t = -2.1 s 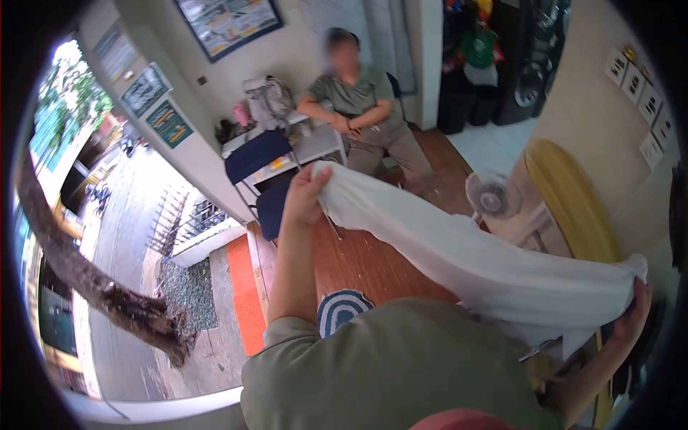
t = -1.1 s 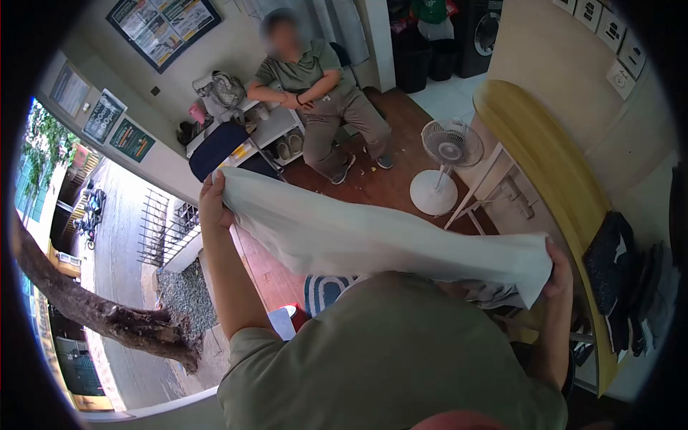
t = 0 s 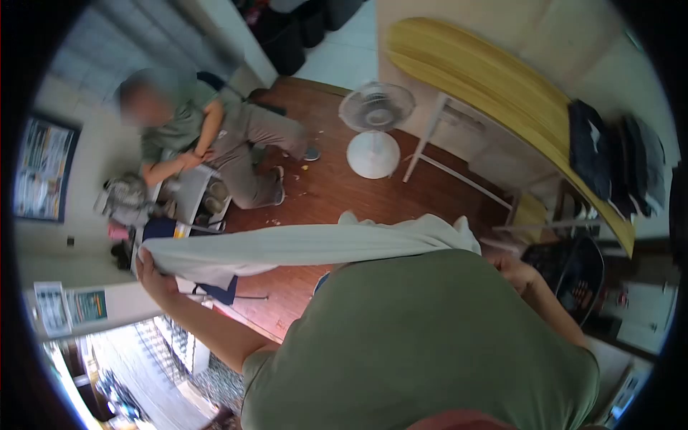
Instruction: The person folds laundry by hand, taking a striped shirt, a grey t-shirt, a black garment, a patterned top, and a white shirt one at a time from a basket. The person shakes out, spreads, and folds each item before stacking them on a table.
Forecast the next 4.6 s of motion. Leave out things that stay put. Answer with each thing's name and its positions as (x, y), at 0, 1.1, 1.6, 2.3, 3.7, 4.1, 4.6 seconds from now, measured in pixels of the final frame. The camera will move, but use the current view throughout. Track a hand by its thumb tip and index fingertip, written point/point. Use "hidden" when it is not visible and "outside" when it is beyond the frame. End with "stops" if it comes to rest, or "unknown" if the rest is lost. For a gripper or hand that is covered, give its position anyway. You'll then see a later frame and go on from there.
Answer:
white garment: (333, 242) outside outside (497, 67) (472, 78) (491, 71) (492, 70)

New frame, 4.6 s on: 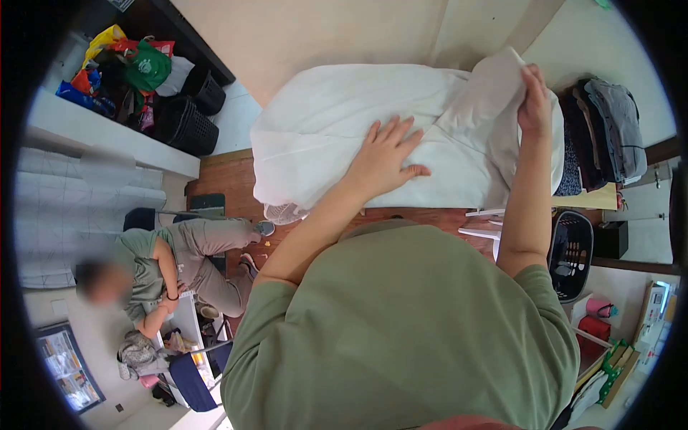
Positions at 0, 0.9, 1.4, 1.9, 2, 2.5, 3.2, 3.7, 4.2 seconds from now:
white garment: (403, 129) (398, 141) (388, 134) (398, 149) (401, 152) (379, 164) (369, 155) (399, 161) (438, 154)
left hand: (426, 169)/(419, 125) (239, 114)/(246, 124) (273, 75)/(280, 77) (223, 156)/(223, 147) (240, 159)/(237, 142) (347, 154)/(359, 118) (229, 131)/(219, 125) (239, 157)/(254, 149) (317, 143)/(305, 110)
right hand: (518, 77)/(512, 74) (498, 90)/(497, 93) (497, 67)/(489, 73) (541, 142)/(534, 142) (537, 132)/(528, 136) (454, 47)/(443, 44) (487, 132)/(494, 131) (540, 112)/(550, 119) (589, 141)/(580, 130)

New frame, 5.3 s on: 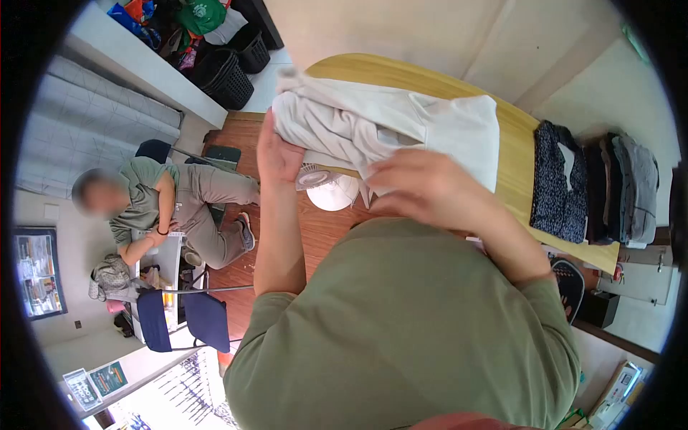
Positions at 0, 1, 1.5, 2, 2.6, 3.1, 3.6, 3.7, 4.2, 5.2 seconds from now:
white garment: (392, 127) (322, 119) (357, 126) (335, 117) (349, 123) (343, 119) (370, 124) (370, 124) (370, 124) (455, 207)
navy patterned top: (559, 183) (559, 183) (559, 183) (559, 183) (559, 183) (559, 183) (554, 183) (561, 187) (537, 176) (429, 130)
left hand: (258, 112)/(287, 93) (192, 89)/(204, 62) (287, 137)/(280, 112) (286, 116)/(231, 98) (285, 116)/(304, 83) (395, 152)/(396, 115) (526, 184)/(513, 149) (545, 191)/(533, 152) (524, 170)/(496, 114) (431, 150)/(377, 122)
right hand: (395, 204)/(385, 183) (409, 143)/(406, 108) (395, 121)/(374, 95) (329, 39)/(329, 30) (392, 112)/(385, 101) (408, 128)/(408, 106) (572, 199)/(584, 200) (569, 202)/(581, 198) (553, 154)/(542, 141) (478, 146)/(478, 133)

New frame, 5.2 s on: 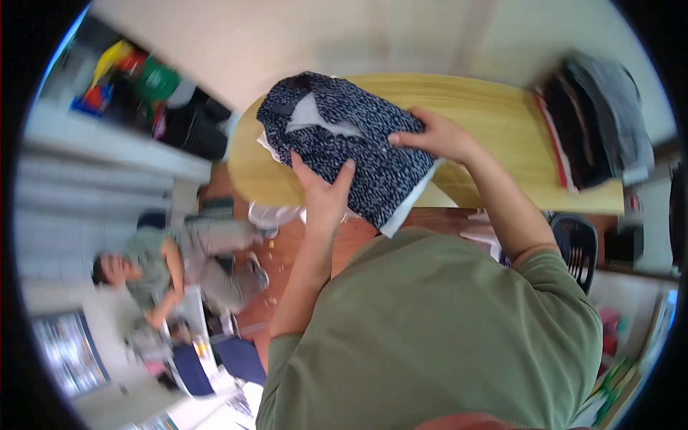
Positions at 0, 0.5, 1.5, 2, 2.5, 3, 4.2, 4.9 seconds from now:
white garment: (406, 206) (507, 227) (546, 208) stops
navy patterned top: (346, 145) (515, 150) (543, 155) stops
dark blue-grey garment: hidden hidden (595, 275) (544, 262) (560, 271) (601, 287) (388, 412) (381, 359)
left hand: (351, 164)/(299, 154) (512, 162)/(489, 114) (491, 209)/(491, 192) (551, 276)/(557, 270) (573, 270)/(574, 266) (624, 260)/(623, 257) (381, 346)/(369, 319) (372, 346)/(363, 341)
right hand: (397, 142)/(404, 126) (565, 191)/(579, 192) (617, 234)/(615, 226) (555, 271)/(564, 258) (556, 272)/(563, 264) (588, 291)/(587, 283) outside (407, 319)/(393, 322)

